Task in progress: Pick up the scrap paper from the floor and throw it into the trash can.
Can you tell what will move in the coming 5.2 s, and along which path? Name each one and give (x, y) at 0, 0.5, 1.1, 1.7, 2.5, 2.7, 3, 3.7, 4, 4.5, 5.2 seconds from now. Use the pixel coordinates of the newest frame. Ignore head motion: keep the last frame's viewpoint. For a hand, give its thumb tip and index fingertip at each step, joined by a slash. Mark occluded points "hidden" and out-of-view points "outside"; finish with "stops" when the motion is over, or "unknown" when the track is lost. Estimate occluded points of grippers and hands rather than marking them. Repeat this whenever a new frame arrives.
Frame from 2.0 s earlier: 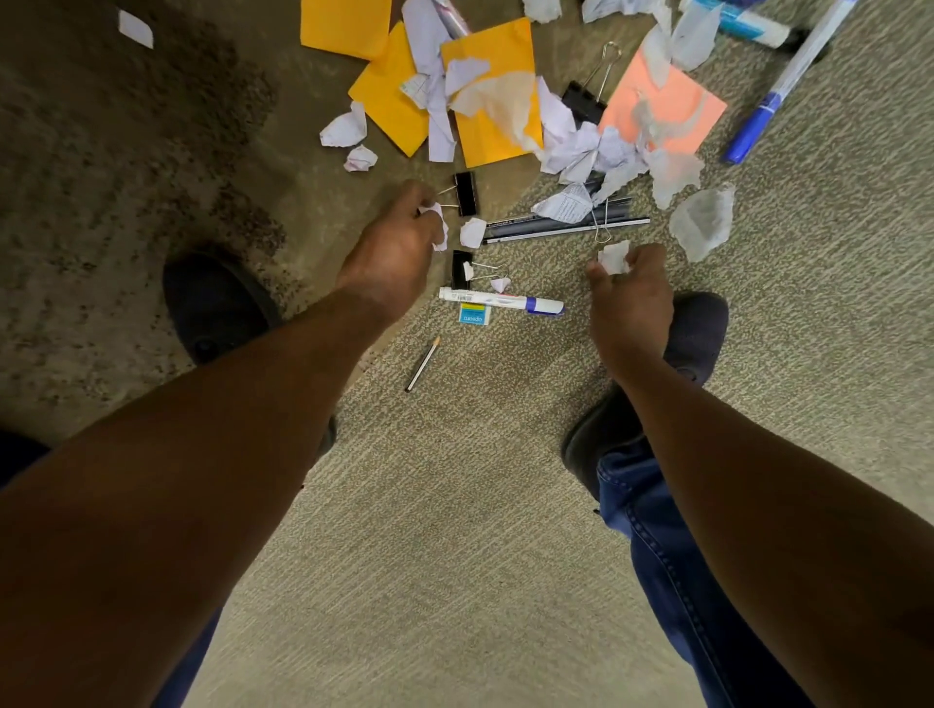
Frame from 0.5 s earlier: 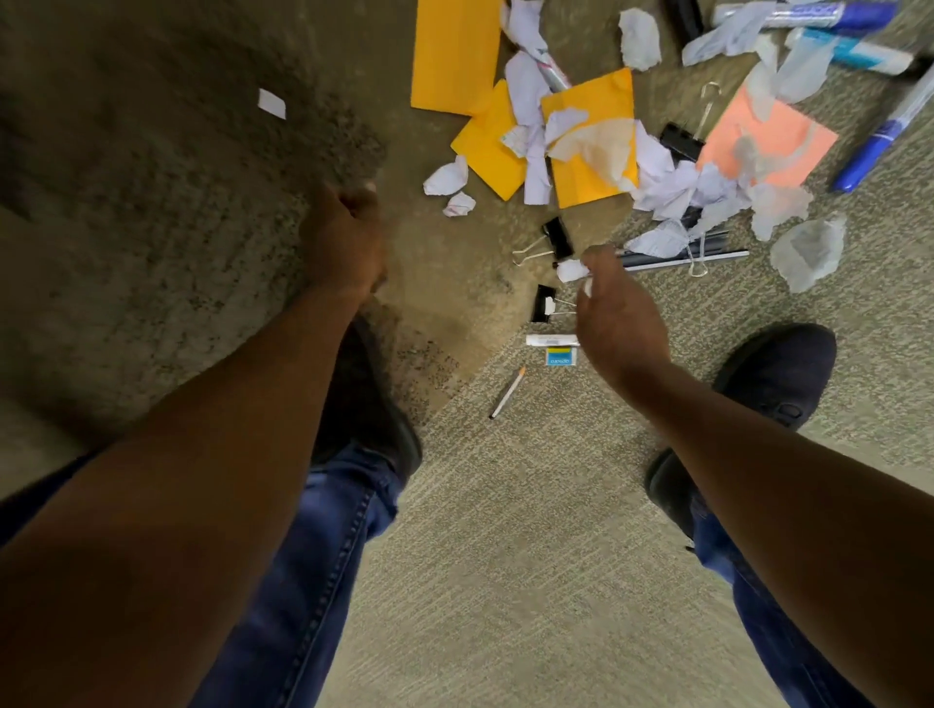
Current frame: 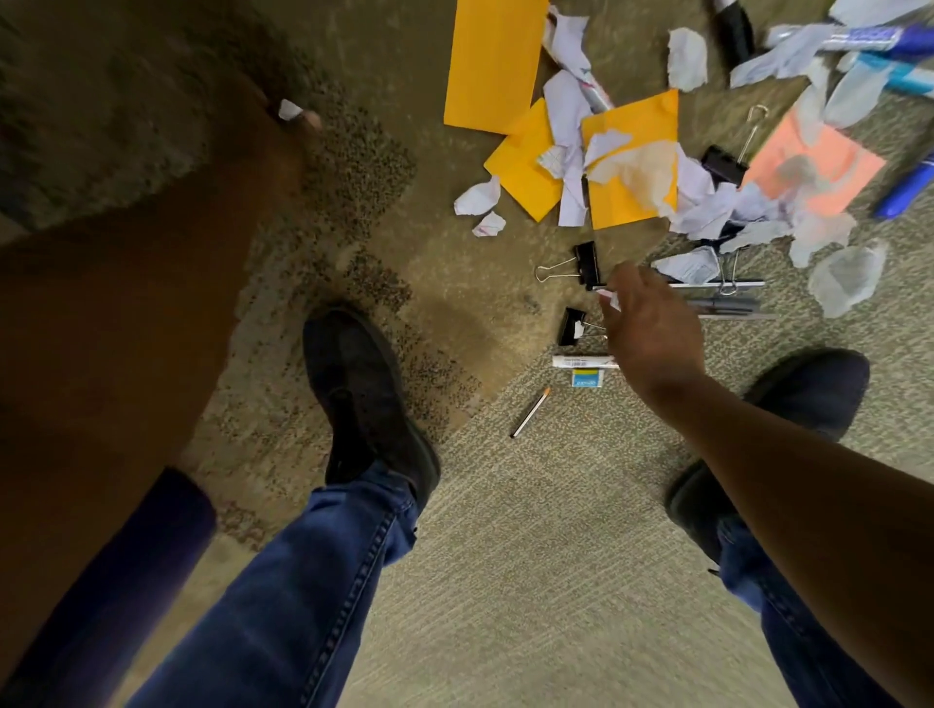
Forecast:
crumpled white paper scrap: (477, 199) (477, 199) (481, 194) (388, 158) (262, 110) (271, 136) (283, 126) hidden hidden hidden hidden
small bunch of white paper scraps: (609, 299) (530, 231) hidden hidden hidden hidden hidden hidden hidden hidden hidden
thin silver pen: (722, 315) (694, 329) stops
right hand: (607, 299)/(617, 288) (522, 236)/(523, 223) (490, 228)/(505, 208) (504, 267)/(518, 278) (502, 280)/(485, 298) (503, 283)/(487, 298) (506, 290)/(489, 306) (664, 297)/(674, 382) (918, 440)/outside outside outside

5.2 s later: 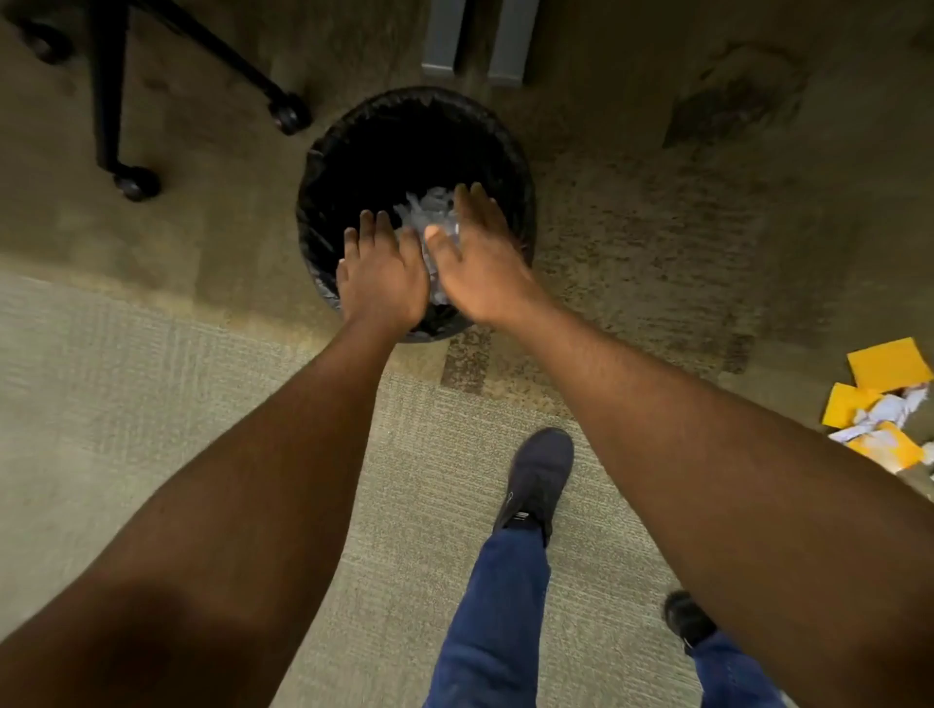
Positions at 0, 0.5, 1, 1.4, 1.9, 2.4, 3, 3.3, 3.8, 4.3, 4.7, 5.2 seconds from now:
bunch of torn white paper strips: (883, 413) (883, 413) (883, 413) (883, 413) (883, 413) (863, 421) (854, 437) (868, 441) (861, 412) (860, 421) (915, 456) outside
large torn tissue piece: (881, 445) (881, 445) (881, 445) (881, 445) (881, 445) (897, 453) outside outside (919, 506) (922, 519) (924, 531) outside
orange and pink sticky note pad: (886, 447) (886, 447) (886, 447) (886, 447) (886, 447) (886, 447) (912, 477) (900, 492) (915, 445) stops
left hand: (405, 231)/(383, 221) (623, 362)/(599, 311) (867, 552)/(850, 507) outside (869, 433)/(929, 401) (909, 403)/(901, 403) (857, 443)/(868, 420) (875, 432)/(876, 432) (882, 421)/(875, 409) (875, 428)/(874, 419) (923, 465)/outside outside
right hand: (432, 226)/(457, 196) (654, 367)/(672, 325) (928, 617)/(909, 584) outside (872, 467)/outside (916, 466)/(918, 457) outside outside outside/(928, 503) (870, 502)/(877, 482) (932, 531)/(930, 530) outside

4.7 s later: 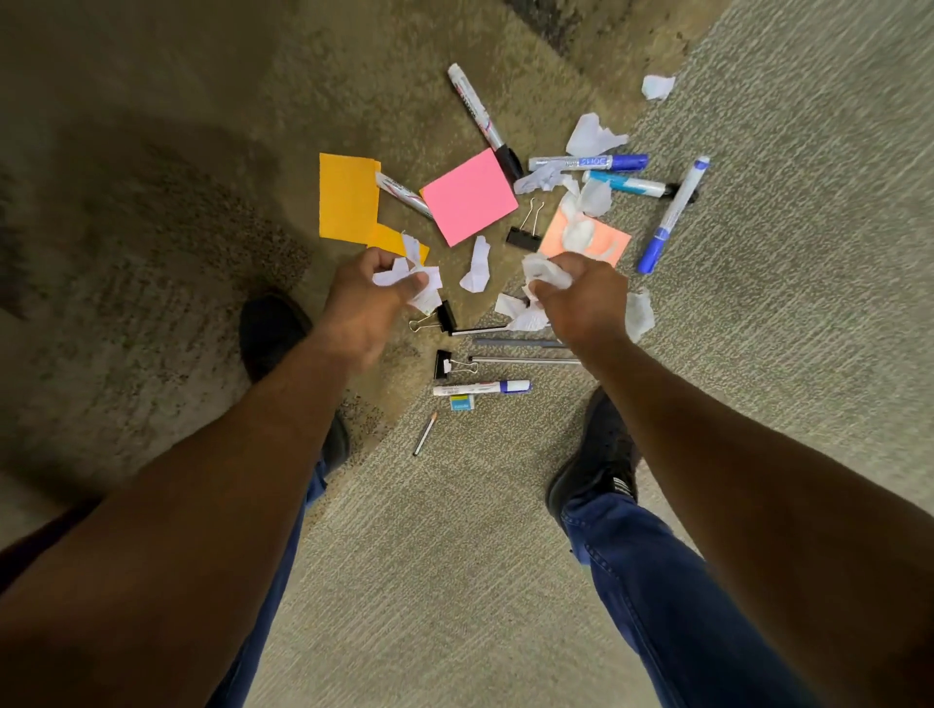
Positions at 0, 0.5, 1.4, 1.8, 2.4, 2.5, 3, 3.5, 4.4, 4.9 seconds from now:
bunch of torn white paper strips: (413, 277) (342, 471) hidden hidden hidden hidden hidden hidden hidden hidden
large torn tissue piece: (543, 274) (506, 388) outside outside hidden hidden hidden hidden hidden hidden
tiny white paper scrap: hidden (410, 245) (410, 245) (410, 245) (410, 245) (410, 245) (410, 245) (410, 245) (421, 258) (461, 235)
left hand: (424, 278)/(409, 277) (341, 486)/(326, 462) outside outside outside outside (255, 703)/(221, 614) (463, 508)/(431, 452) (422, 258)/(422, 249) (468, 246)/(468, 225)
right hand: (534, 280)/(545, 266) (469, 403)/(476, 370) outside outside outside outside (261, 667)/(284, 557) (533, 473)/(539, 404) (470, 269)/(479, 262) (517, 239)/(510, 241)

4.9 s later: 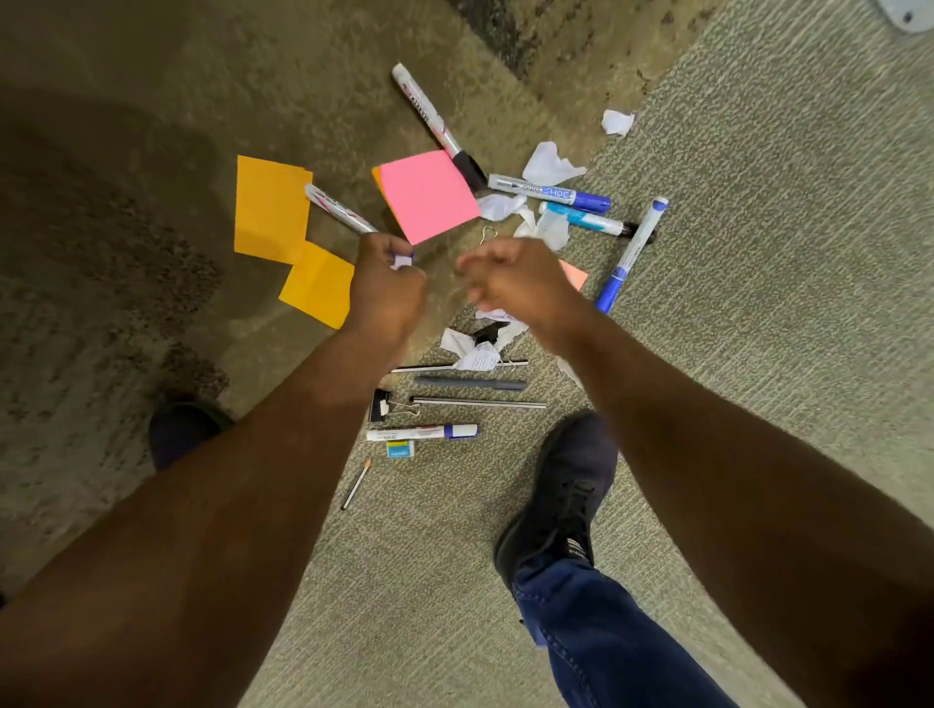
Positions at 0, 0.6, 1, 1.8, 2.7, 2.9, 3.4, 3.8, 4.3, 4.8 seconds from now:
twisted white paper scrap: (501, 206) (514, 202) (500, 183) (470, 228) (497, 338) (440, 390) (173, 688) outside outside hidden
small white paper wad: (617, 123) (617, 123) (612, 123) (614, 255) hidden hidden hidden hidden hidden hidden
round translucent tissue scrap: (584, 359) (584, 359) (584, 359) (584, 359) (579, 346) (571, 375) (280, 619) outside outside hidden
left hand: (410, 275)/(410, 252) (525, 202)/(499, 181) (505, 188)/(489, 174) (479, 228)/(462, 225) (508, 346)/(493, 337) (459, 403)/(445, 408) (171, 694)/outside outside outside outside
right hand: (465, 270)/(457, 272) (576, 169)/(556, 160) (622, 132)/(619, 102) (612, 249)/(603, 246) (573, 350)/(581, 340) (552, 384)/(556, 375) (302, 602)/(249, 647) outside outside outside

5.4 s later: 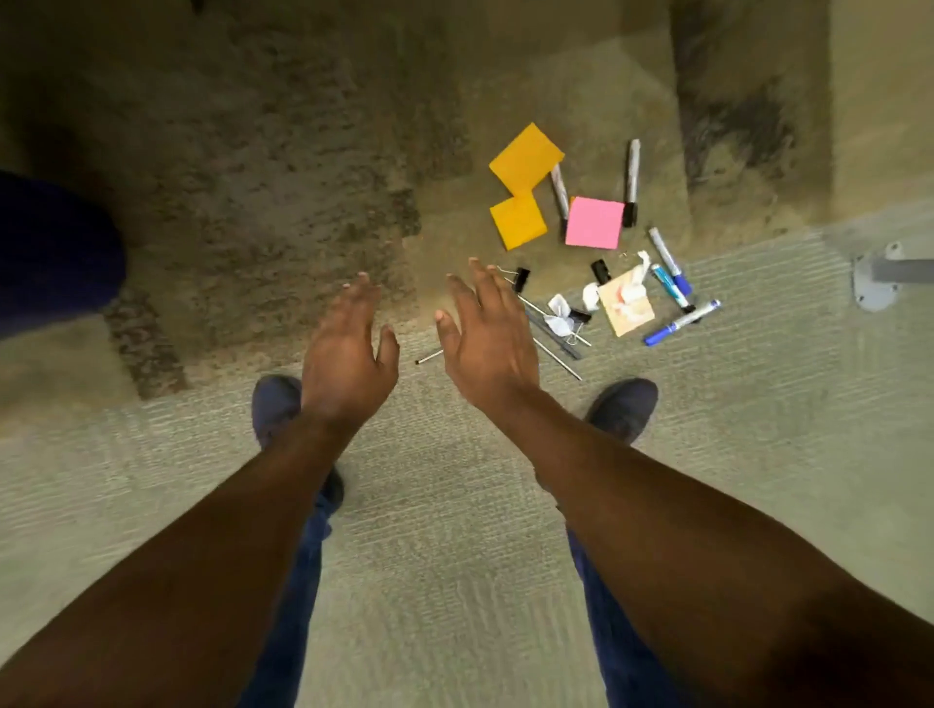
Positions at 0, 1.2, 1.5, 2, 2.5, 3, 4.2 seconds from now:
folded printed paper scrap: (559, 321) (563, 318) (560, 298) (575, 304) (589, 310) (604, 316) hidden
long twisted tissue scrap: (635, 282) (635, 282) (635, 282) (635, 282) (639, 282) (651, 299) (516, 341)
left hand: (386, 331)/(373, 290) (560, 318)/(559, 314) (557, 299)/(567, 283) (586, 283)/(575, 300) (632, 315)/(617, 297) (606, 317)/(603, 309) (499, 313)/(483, 301)
right hand: (445, 312)/(455, 280) (602, 314)/(589, 280) (604, 315)/(593, 296) (667, 301)/(664, 291) (633, 290)/(645, 285) (659, 295)/(660, 302) (514, 343)/(530, 336)

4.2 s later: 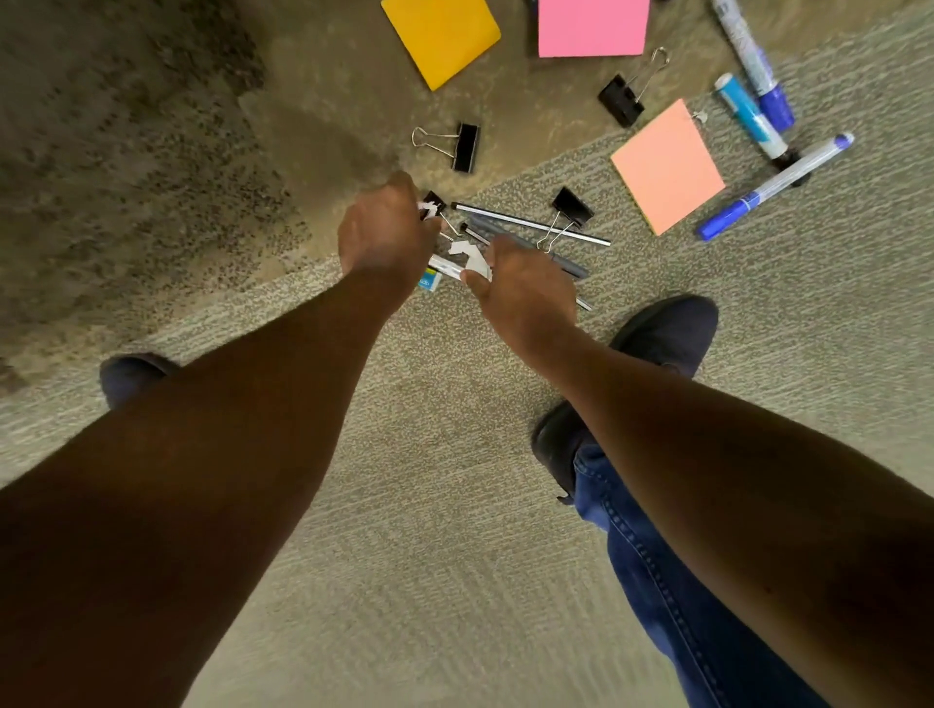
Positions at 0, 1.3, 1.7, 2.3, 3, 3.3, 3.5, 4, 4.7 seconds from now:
long twisted tissue scrap: (471, 260) (448, 213) (379, 225) (174, 258) (332, 226) (481, 224) (499, 213) (497, 207) (198, 268)
left hand: (438, 215)/(408, 197) (323, 251)/(343, 275) (298, 256)/(321, 283) (97, 266)/(139, 301) (308, 151)/(340, 184) (477, 156)/(474, 201) (491, 159)/(484, 197) (490, 154)/(491, 188) (131, 179)/(145, 235)
right hand: (467, 264)/(496, 248) (421, 205)/(446, 215) (432, 197)/(432, 210) (175, 201)/(138, 243) (296, 244)/(323, 195) (622, 190)/(614, 190) (742, 129)/(725, 131) (718, 112)/(701, 102) (299, 221)/(285, 221)

